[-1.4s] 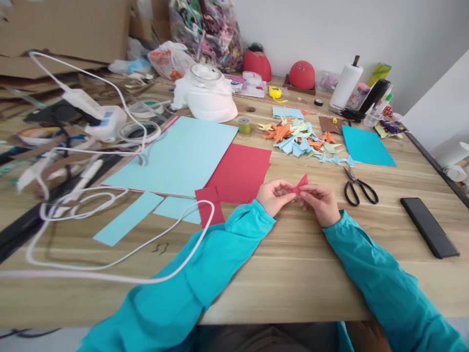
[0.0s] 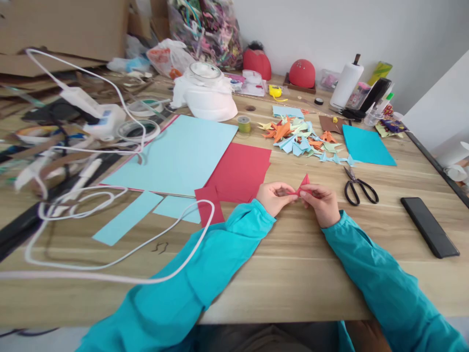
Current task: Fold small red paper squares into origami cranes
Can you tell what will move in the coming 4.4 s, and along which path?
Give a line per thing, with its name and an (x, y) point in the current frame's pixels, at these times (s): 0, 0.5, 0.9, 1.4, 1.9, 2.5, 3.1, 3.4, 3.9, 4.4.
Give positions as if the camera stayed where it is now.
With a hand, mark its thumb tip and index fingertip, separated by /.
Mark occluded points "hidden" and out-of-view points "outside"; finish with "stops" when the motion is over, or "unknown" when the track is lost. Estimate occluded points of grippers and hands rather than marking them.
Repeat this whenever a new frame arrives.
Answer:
left hand: (302, 197)/(296, 193) (302, 194)/(293, 193) (303, 198)/(292, 193) (302, 199)/(293, 195) (303, 198)/(295, 194) (301, 195)/(297, 197) (301, 192)/(300, 202) (304, 201)/(300, 202) (305, 195)/(300, 199) (299, 184)/(298, 198)
right hand: (300, 193)/(301, 189) (299, 193)/(300, 189) (300, 193)/(301, 188) (300, 193)/(300, 189) (301, 193)/(301, 188) (309, 185)/(305, 187) (301, 191)/(301, 201) stops

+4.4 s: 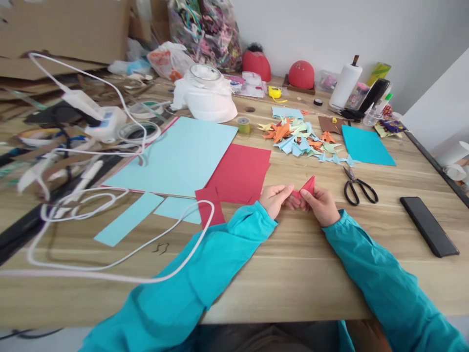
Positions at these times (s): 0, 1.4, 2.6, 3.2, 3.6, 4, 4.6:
folded red origami paper: (306, 189) (303, 197) (301, 193) (298, 194) (297, 192) (299, 183) (293, 192)
left hand: (298, 184)/(298, 198) (300, 191)/(294, 184) (295, 193)/(295, 193) (296, 189)/(292, 182) (295, 187)/(290, 180) (300, 194)/(293, 180) (295, 191)/(291, 183)
right hand: (301, 190)/(302, 202) (310, 183)/(307, 198) (303, 190)/(300, 194) (300, 194)/(298, 193) (300, 195)/(298, 180) (301, 191)/(301, 182) (298, 197)/(299, 200)

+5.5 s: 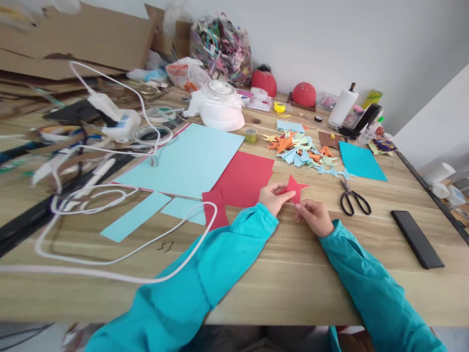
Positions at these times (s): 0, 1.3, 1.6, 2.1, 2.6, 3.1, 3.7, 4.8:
folded red origami paper: (295, 190) (294, 185) (287, 180) (289, 184) stops
black scissors: (350, 196) (327, 210) (314, 222) (309, 228) stops
left hand: (297, 192)/(291, 187) (298, 187)/(291, 183) (290, 182)/(284, 179) (293, 185)/(287, 182) stops
right hand: (296, 205)/(296, 213) (326, 207)/(321, 200) (316, 216)/(303, 209) (309, 227)/(300, 216) stops

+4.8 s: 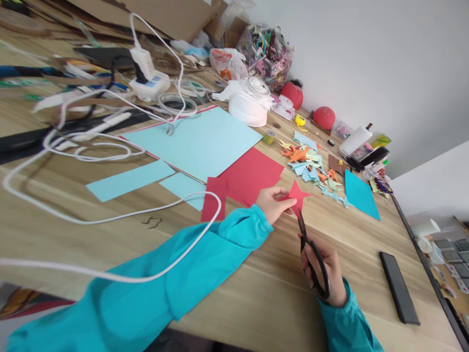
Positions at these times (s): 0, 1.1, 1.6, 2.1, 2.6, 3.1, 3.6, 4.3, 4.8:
right hand: (305, 246)/(297, 235) (299, 250)/(294, 237) stops

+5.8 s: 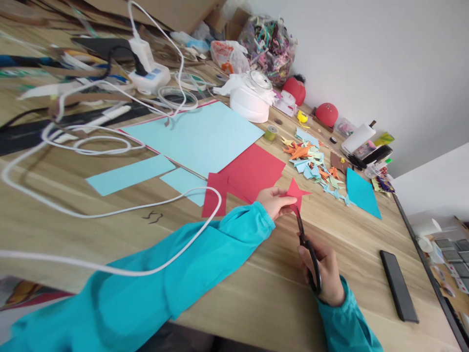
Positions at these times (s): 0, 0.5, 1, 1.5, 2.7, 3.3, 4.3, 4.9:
folded red origami paper: (296, 195) (296, 195) (293, 195) (297, 205) (309, 238) (306, 223) (315, 232) (309, 231)
black scissors: (306, 244) (306, 245) (333, 227) (334, 226) (344, 230) stops
left hand: (300, 200)/(294, 193) (300, 198)/(293, 192) (298, 198)/(290, 193) (300, 205)/(295, 200) (299, 239)/(308, 232) (305, 218)/(300, 215) (314, 228)/(307, 223) (314, 240)/(302, 230)
right hand: (298, 248)/(294, 235) (296, 252)/(294, 234) (327, 227)/(334, 218) (331, 235)/(334, 223) (309, 239)/(307, 239) (319, 237)/(327, 216) (312, 252)/(312, 227) (308, 239)/(309, 223)

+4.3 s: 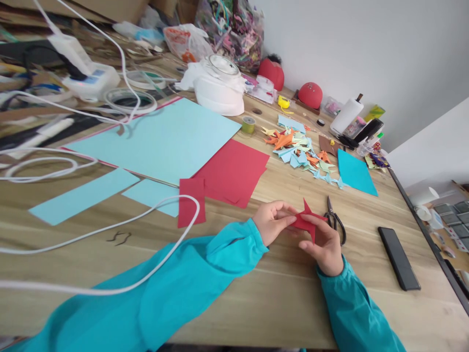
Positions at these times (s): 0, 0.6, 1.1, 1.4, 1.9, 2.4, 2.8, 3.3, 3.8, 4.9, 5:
folded red origami paper: (306, 221) (301, 221) (306, 236) (300, 244) (301, 230) (298, 234) (298, 231) (302, 225) (305, 224) (300, 225) (299, 225)
left hand: (304, 218)/(297, 213) (307, 229)/(294, 221) (311, 246)/(299, 233) (311, 234)/(300, 238) (308, 223)/(296, 228) (306, 225)/(297, 229) (307, 221)/(298, 226) (302, 238)/(307, 222) (301, 232)/(305, 231) (306, 223)/(295, 224) (306, 223)/(294, 223)
right hand: (304, 242)/(303, 217) (301, 229)/(300, 212) (303, 227)/(305, 208) (303, 230)/(299, 213) (318, 219)/(316, 204) (305, 226)/(294, 216) (308, 227)/(296, 214) (310, 222)/(303, 214) (304, 226)/(302, 217) (302, 228)/(297, 218) (302, 228)/(297, 219)

